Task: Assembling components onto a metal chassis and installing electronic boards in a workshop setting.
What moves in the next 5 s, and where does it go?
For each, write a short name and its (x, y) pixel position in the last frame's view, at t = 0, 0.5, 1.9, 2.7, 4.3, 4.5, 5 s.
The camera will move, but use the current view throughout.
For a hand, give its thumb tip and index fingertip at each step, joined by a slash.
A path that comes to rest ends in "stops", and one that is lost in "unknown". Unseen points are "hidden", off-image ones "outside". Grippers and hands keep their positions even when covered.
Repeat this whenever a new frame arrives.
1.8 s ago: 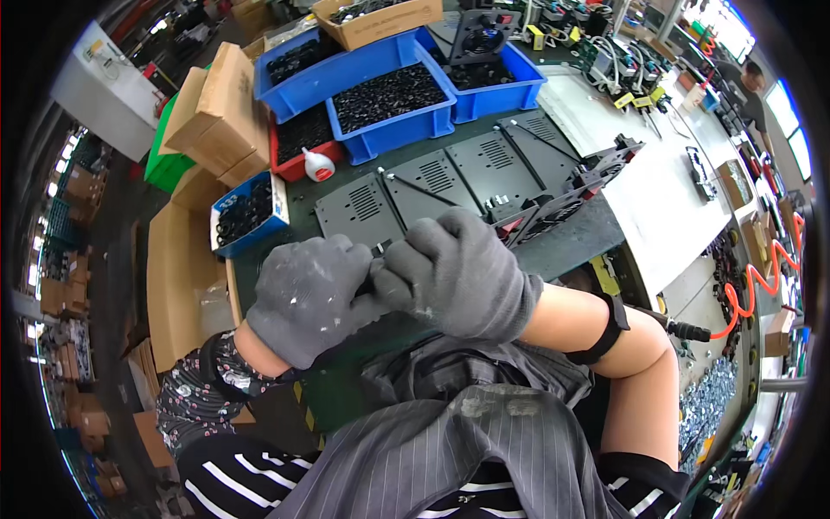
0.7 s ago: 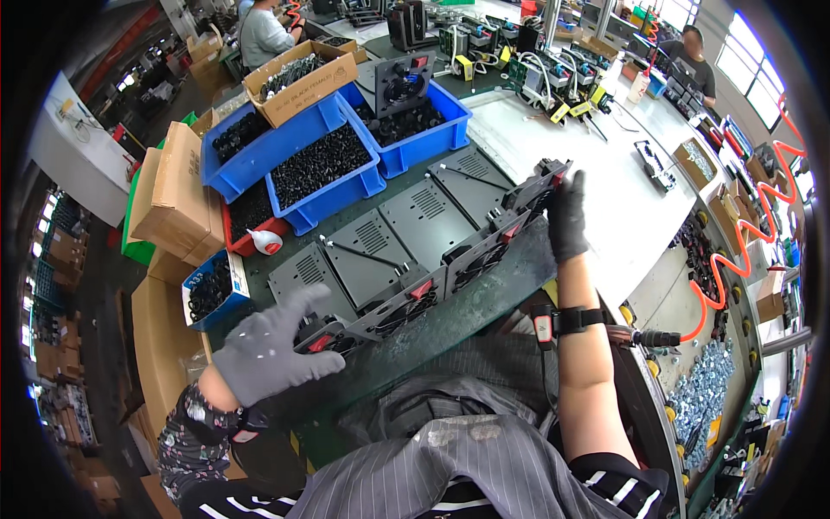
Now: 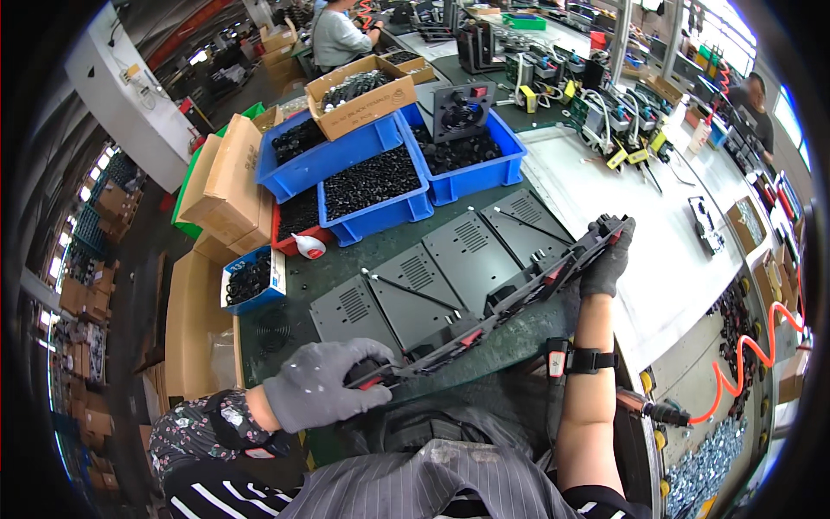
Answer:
black metal chassis with fan: (363, 332) (372, 353) stops
black plastic cable gland: hidden hidden hidden hidden (414, 293) (426, 318) (426, 318)
black plastic cable gland: hidden hidden hidden hidden (413, 270) (456, 318) (456, 318)
left hand: (386, 396)/(384, 359) (367, 354)/(374, 306) (328, 153)/(322, 141) (320, 149)/(323, 140) (422, 285)/(428, 269) (412, 275)/(420, 254) (400, 271)/(412, 258)
right hand: (632, 224)/(603, 217) (621, 271)/(616, 255) (608, 283)/(592, 277) (605, 280)/(593, 271) stops

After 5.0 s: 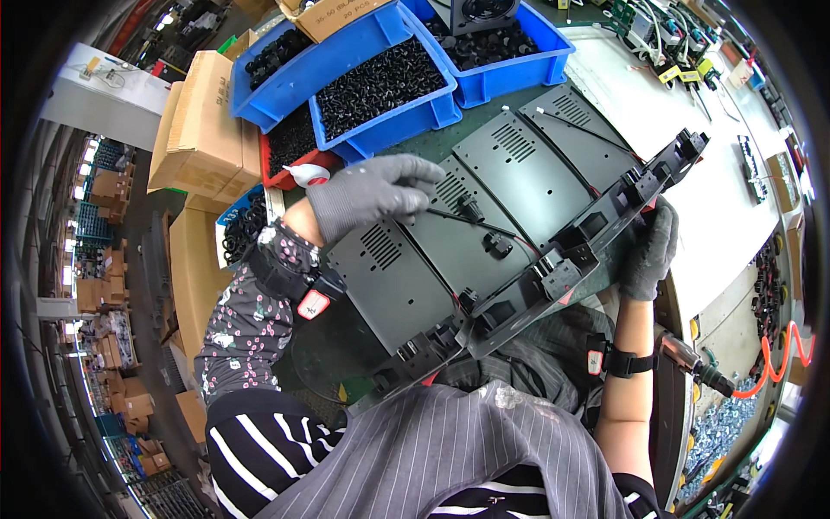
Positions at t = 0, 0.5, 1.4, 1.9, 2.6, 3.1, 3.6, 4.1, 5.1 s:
black plastic cable gland: hidden hidden hidden hidden (277, 29) (524, 218) (687, 203) (683, 179) (694, 169)
left hand: (427, 196)/(438, 177) (458, 210)/(458, 176) (289, 72)/(283, 63) (263, 74)/(257, 69) (279, 37)/(283, 31) (514, 225)/(523, 196) (485, 245)/(498, 206) (411, 231)/(423, 205) (268, 238)/(255, 220)
right hand: (666, 213)/(651, 196) (668, 216)/(655, 197) (645, 215)/(657, 200) (656, 221)/(658, 206) (667, 221)/(656, 204) (562, 261)/(611, 210) (679, 218)/(692, 213) (680, 187)/(689, 181) (689, 175)/(687, 168)

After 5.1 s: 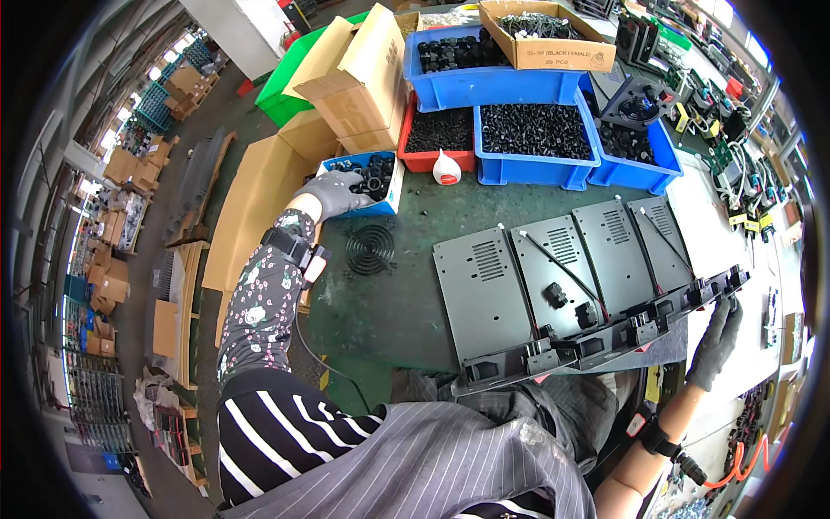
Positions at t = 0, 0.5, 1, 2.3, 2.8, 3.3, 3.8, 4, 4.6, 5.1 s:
black plastic cable gland: (730, 298) (730, 307) (727, 303) (715, 300) stops
left hand: (368, 201)/(358, 179) (344, 173)/(352, 169) (557, 222)/(561, 217) (614, 231)/(606, 231) (717, 279)/(714, 274) (713, 285)/(711, 278) (715, 289)/(708, 280) (719, 289)/(709, 279) (723, 287)/(722, 285) (741, 259)/(725, 278)
right hand: (726, 301)/(725, 296) (724, 307)/(724, 299) (719, 302)/(723, 294) (713, 302)/(731, 292) (712, 301)/(724, 295) (714, 302)/(727, 295) (722, 298)/(718, 303) (723, 300)/(726, 305) (722, 303)/(716, 308) (724, 302)/(710, 308)

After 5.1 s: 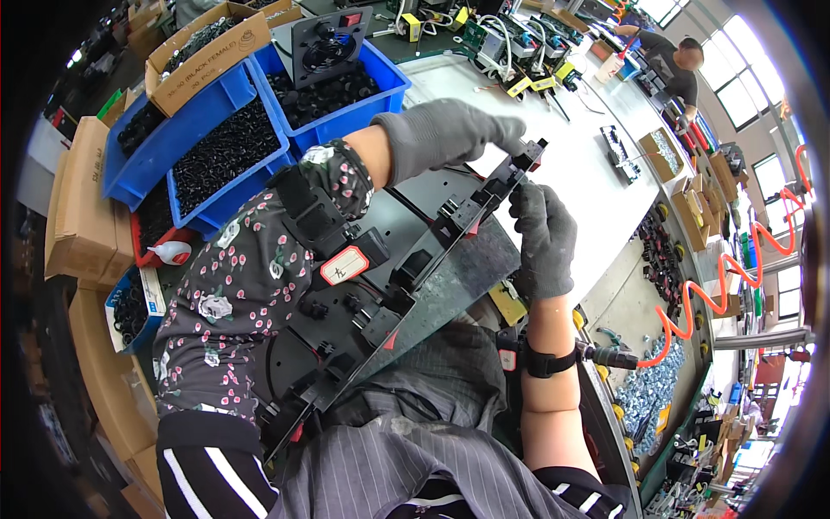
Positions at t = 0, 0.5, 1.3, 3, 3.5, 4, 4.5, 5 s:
black plastic cable gland: (521, 193) (532, 197) (539, 191) (526, 192) stops
black plastic cable gland: (313, 308) (313, 308) hidden (309, 312) (384, 261) (488, 284) (465, 294) (460, 299)
black plastic lock nut: hidden hidden hidden (331, 210) (333, 206) (335, 202) (349, 200) (322, 222)
left hand: (522, 135)/(515, 164) (524, 183)/(516, 183) (505, 175)/(510, 167) (322, 302)/(325, 282) (435, 278)/(439, 262) (336, 205)/(336, 196) (340, 197)/(346, 195) (288, 214)/(274, 206)
right hand: (529, 189)/(518, 202) (528, 194)/(540, 191) (508, 190)/(524, 179) (510, 249)/(499, 245) (407, 277)/(439, 223) (499, 292)/(512, 261) (470, 298)/(492, 266) (463, 300)/(483, 272)

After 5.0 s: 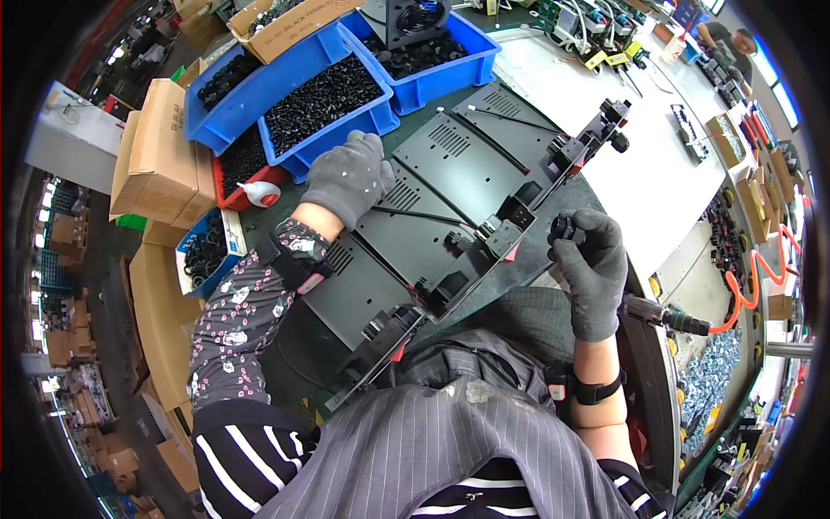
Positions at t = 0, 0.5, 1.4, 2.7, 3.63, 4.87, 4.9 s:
black plastic cable gland: (565, 231) (559, 234) (556, 234) (558, 194) (571, 203) (561, 197) (559, 197)
black plastic lock nut: (418, 169) (393, 189) hidden (539, 182) (555, 187) hidden hidden
left hand: (382, 161)/(367, 154) (392, 183)/(371, 178) (376, 182)/(369, 177) (532, 189)/(536, 179) (547, 188)/(557, 176) (532, 199)/(555, 183) (533, 191)/(552, 175)
right hand: (560, 245)/(579, 217) (556, 248)/(572, 221) (551, 250)/(565, 222) (548, 201)/(562, 186) (558, 204)/(576, 193) (565, 191)/(557, 215) (566, 192)/(560, 211)

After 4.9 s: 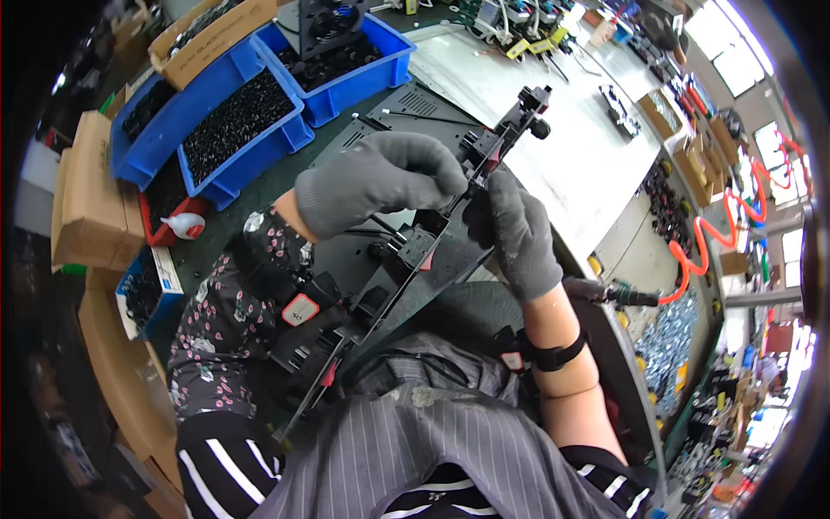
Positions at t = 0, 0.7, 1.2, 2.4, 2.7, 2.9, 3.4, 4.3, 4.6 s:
black plastic cable gland: (482, 195) (489, 197) (490, 195) (484, 189) (477, 193) (477, 194) (481, 194) (501, 194) (501, 194)
left hand: (452, 194)/(473, 173) (460, 181)/(465, 173) (457, 185)/(461, 169) (447, 176)/(454, 158) (457, 179)/(463, 164) (463, 183)/(466, 165) (465, 184)/(468, 169) (317, 318)/(331, 286) (331, 307)/(324, 296)
right hand: (489, 188)/(485, 208) (473, 203)/(493, 188) (487, 195)/(496, 188) (473, 195)/(480, 197) (462, 205)/(482, 183) (462, 202)/(484, 184) (461, 192)/(467, 202) (462, 256)/(454, 270) (472, 266)/(459, 261)

